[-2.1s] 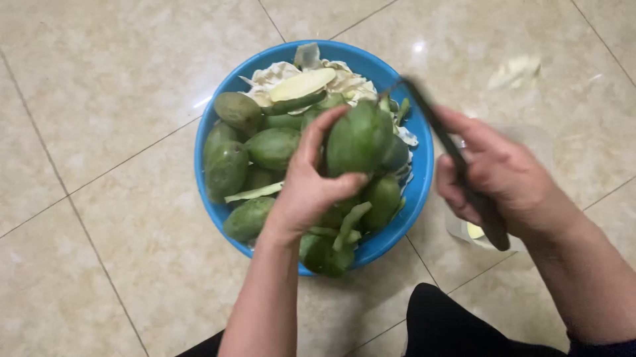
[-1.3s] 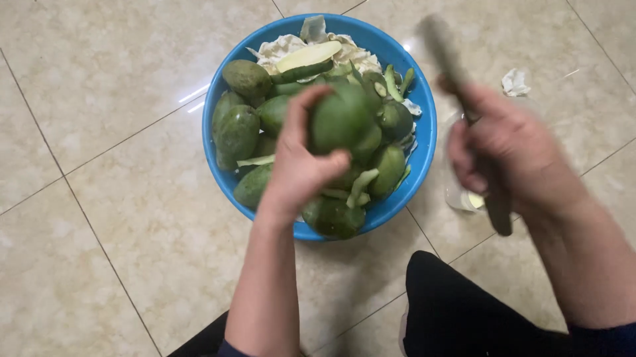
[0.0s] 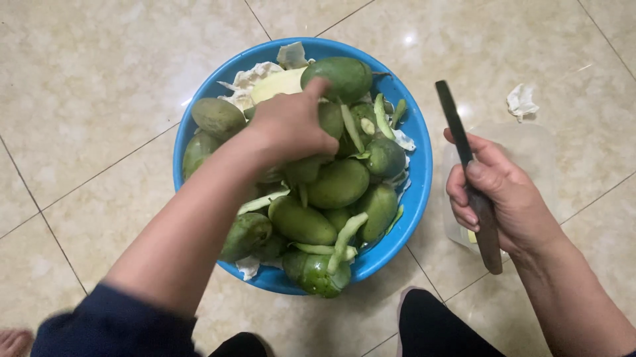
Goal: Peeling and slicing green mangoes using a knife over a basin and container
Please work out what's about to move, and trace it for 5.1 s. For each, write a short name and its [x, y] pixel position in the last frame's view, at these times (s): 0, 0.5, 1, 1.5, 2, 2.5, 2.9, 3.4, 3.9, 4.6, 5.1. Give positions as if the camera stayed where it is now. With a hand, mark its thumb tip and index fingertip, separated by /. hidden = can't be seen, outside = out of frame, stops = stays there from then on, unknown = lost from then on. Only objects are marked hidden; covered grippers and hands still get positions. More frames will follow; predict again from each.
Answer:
dark-bladed knife: [469, 174] [402, 180] [407, 190] [404, 150] [402, 210] [403, 209] [410, 199] [404, 190] [414, 180] [404, 152] [406, 118]
green mango with yellow flesh: [326, 121] [377, 155] [382, 158] [389, 165] [375, 166] [371, 171] [378, 177] [372, 178] [371, 186] [362, 168] [337, 157]
left hand: [322, 148]/[325, 87] [368, 191]/[385, 123] [369, 193]/[378, 138] [382, 187]/[384, 128] [344, 141]/[369, 142] [341, 144]/[368, 142] [348, 149]/[371, 139] [343, 144]/[371, 141] [351, 152]/[365, 148] [339, 155]/[352, 126] [303, 138]/[339, 128]
right hand: [470, 159]/[446, 133] [409, 212]/[397, 138] [408, 220]/[401, 154] [418, 180]/[415, 144] [404, 239]/[403, 177] [409, 242]/[394, 188] [408, 228]/[410, 152] [399, 218]/[397, 147] [412, 201]/[407, 139] [404, 164]/[392, 123] [404, 134]/[407, 77]

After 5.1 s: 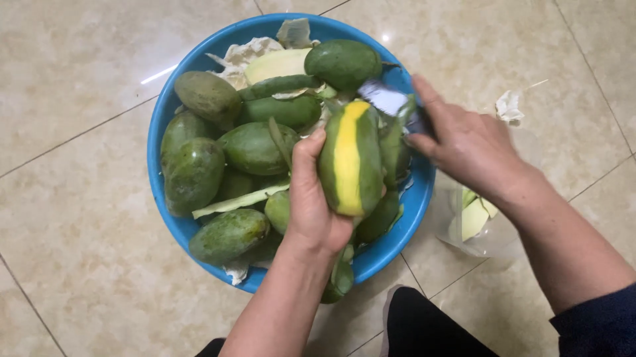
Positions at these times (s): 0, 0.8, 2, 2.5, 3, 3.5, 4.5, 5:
dark-bladed knife: [415, 119] [416, 117] [421, 211] [422, 199] [422, 173] [444, 168] [439, 234] [418, 206]
green mango with yellow flesh: [352, 159] [348, 160] [367, 151] [376, 166] [389, 180] [392, 183] [378, 165] [385, 170]
left hand: [315, 134]/[354, 124] [307, 138]/[338, 125] [328, 132]/[353, 129] [343, 139]/[368, 128] [362, 157]/[376, 147] [370, 161]/[379, 132] [339, 145]/[383, 142] [345, 151]/[380, 147]
right hand: [412, 136]/[420, 74] [423, 163]/[404, 106] [413, 237]/[416, 164] [420, 227]/[418, 151] [418, 201]/[417, 130] [439, 161]/[417, 127] [440, 266]/[438, 187] [417, 240]/[412, 154]

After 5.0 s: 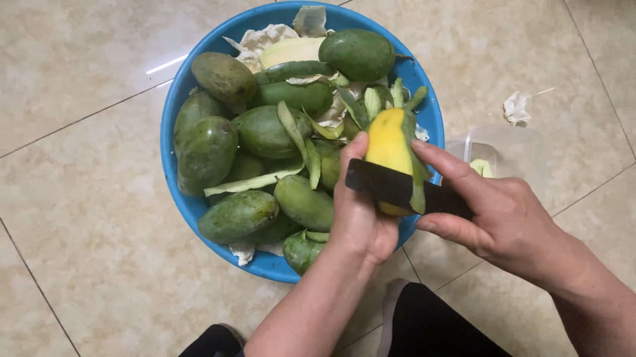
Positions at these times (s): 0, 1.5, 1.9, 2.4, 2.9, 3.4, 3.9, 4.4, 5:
dark-bladed knife: [425, 196] [415, 173] [410, 161] [446, 194] [434, 235] [422, 224] [415, 207] [438, 217] [417, 199]
green mango with yellow flesh: [395, 161] [379, 197] [381, 205] [353, 169] [363, 164] [374, 167] [392, 185] [391, 189] [385, 188]
left hand: [356, 140]/[390, 138] [349, 174]/[367, 150] [354, 181]/[378, 157] [316, 152]/[360, 145] [326, 143]/[365, 140] [334, 151]/[360, 140] [364, 166]/[379, 140] [367, 165]/[384, 139] [355, 163]/[377, 143]
right hand: [423, 230]/[421, 146] [416, 200]/[410, 136] [417, 172]/[390, 133] [422, 181]/[415, 139] [432, 270]/[431, 183] [419, 250]/[416, 178] [416, 240]/[412, 159] [448, 246]/[426, 161] [414, 233]/[399, 167]

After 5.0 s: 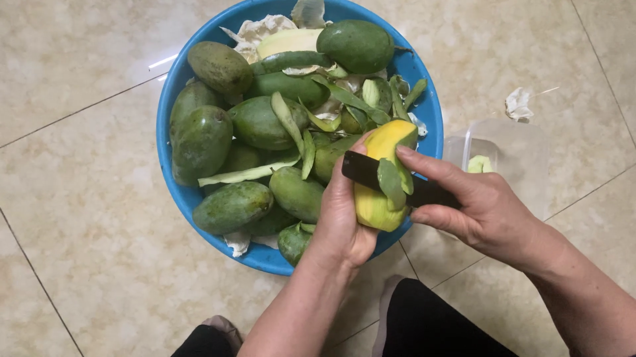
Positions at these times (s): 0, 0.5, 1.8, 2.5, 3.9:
dark-bladed knife: [417, 188] [420, 178] [426, 116] [424, 222] [447, 205]
green mango with yellow flesh: [386, 177] [385, 180] [387, 183] [387, 153] [393, 156]
left hand: [356, 150]/[379, 133] [357, 151]/[379, 135] [359, 156]/[382, 132] [354, 134]/[392, 136] [368, 138]/[380, 114]
right hand: [414, 222]/[400, 157] [423, 211]/[415, 138] [425, 130]/[408, 99] [425, 258]/[416, 175] [450, 233]/[440, 161]

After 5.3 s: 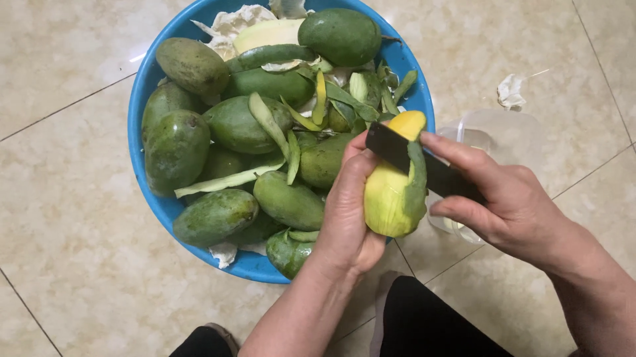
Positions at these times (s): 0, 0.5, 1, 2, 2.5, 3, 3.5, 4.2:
dark-bladed knife: [437, 175] [432, 181] [427, 174] [433, 130] [457, 178] [423, 222] [416, 208] [425, 201]
green mango with yellow flesh: [396, 178] [395, 185] [394, 189] [400, 204] [364, 143] [364, 140] [376, 145] [378, 149]
left hand: [373, 155]/[385, 132] [372, 157]/[389, 138] [371, 165]/[386, 149] [381, 177]/[409, 155] [335, 125]/[351, 98] [331, 128]/[367, 119] [344, 133]/[371, 128] [351, 138]/[362, 110]
right hand: [435, 214]/[428, 142] [436, 210]/[422, 147] [429, 207]/[432, 126] [441, 139]/[415, 88] [499, 231]/[434, 145] [426, 250]/[400, 168] [410, 224]/[410, 162] [417, 229]/[419, 147]

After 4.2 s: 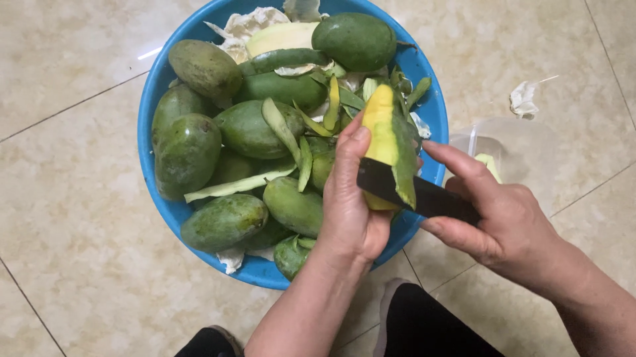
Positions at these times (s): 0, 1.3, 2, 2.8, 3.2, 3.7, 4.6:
dark-bladed knife: [435, 200] [444, 126] [447, 235] [439, 218] [428, 204] [450, 198] [433, 150]
green mango with yellow flesh: [389, 147] [414, 203] [375, 155] [393, 161] [399, 166] [392, 171] [413, 208]
left hand: [362, 135]/[373, 106] [394, 167]/[435, 169] [345, 134]/[387, 127] [362, 142]/[391, 136] [373, 156]/[386, 125] [367, 151]/[380, 122] [402, 181]/[432, 173]
right hand: [426, 229]/[430, 145] [451, 136]/[427, 98] [442, 273]/[433, 179] [433, 245]/[433, 170] [420, 237]/[423, 152] [452, 225]/[442, 151] [449, 168]/[418, 129]

